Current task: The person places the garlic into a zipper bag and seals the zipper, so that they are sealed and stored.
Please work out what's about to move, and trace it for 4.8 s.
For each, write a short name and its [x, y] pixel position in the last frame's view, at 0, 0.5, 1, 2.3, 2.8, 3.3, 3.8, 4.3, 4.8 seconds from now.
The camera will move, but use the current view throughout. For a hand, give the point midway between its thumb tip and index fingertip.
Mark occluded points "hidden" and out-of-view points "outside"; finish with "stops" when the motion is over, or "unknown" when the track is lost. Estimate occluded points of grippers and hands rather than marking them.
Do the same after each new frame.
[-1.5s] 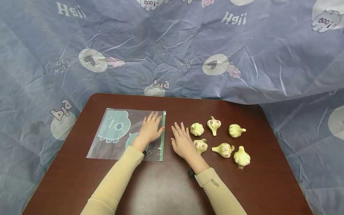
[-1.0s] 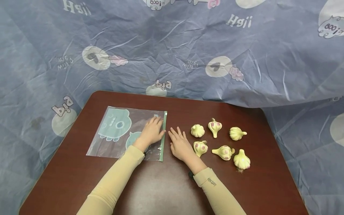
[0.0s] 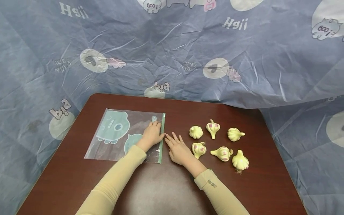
left hand: [166, 129] [165, 132] [162, 135] [150, 128] [154, 128] [149, 126] [146, 123] [151, 126] [153, 127]

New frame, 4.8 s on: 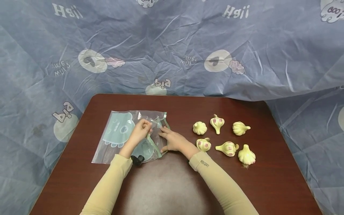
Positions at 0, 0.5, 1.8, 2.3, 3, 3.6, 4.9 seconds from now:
plain pale garlic bulb: [247, 155] [247, 155] [247, 155] [247, 155] [247, 156] [247, 155] [206, 128]
right hand: [163, 142] [164, 137] [247, 137] [256, 149] [249, 155] [250, 155] [208, 128]

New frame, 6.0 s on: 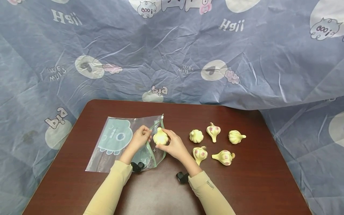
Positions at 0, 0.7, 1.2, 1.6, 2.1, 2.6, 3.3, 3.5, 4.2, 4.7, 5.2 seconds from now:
plain pale garlic bulb: [161, 137] [156, 140] [152, 142] stops
right hand: [163, 137] [159, 140] [153, 140] [153, 142] [161, 138] [196, 138] [230, 145] [232, 147] [230, 154] stops

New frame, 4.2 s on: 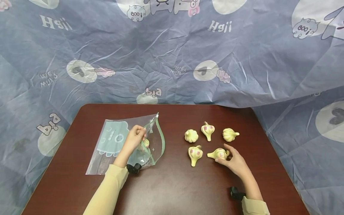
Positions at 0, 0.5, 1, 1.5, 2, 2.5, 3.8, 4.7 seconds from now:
garlic bulb with purple patches: [219, 154] [219, 155] [219, 153] [218, 147] [206, 137] [187, 130] [155, 142] [149, 148]
right hand: [224, 152] [222, 153] [223, 152] [222, 145] [210, 136] [190, 131] [157, 143] [149, 148]

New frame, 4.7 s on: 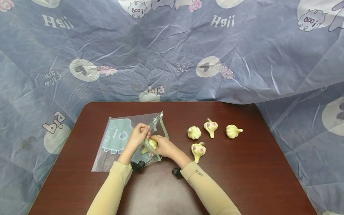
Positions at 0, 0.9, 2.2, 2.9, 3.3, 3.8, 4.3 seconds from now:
garlic bulb with purple patches: [198, 150] [198, 150] [198, 150] [197, 151] [197, 151] [193, 146] [185, 137]
right hand: [152, 146] [178, 140] [202, 147] [199, 147] [198, 148] [195, 145] [187, 135]

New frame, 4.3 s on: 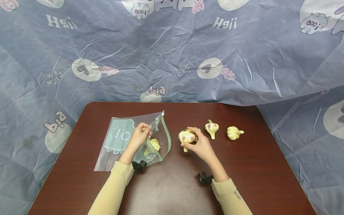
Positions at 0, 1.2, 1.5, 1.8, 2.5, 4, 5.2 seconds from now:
garlic bulb with purple patches: [187, 138] [163, 140] [162, 142] [158, 144] stops
right hand: [188, 136] [165, 139] [163, 141] [161, 142] [156, 141] [183, 129] [198, 132]

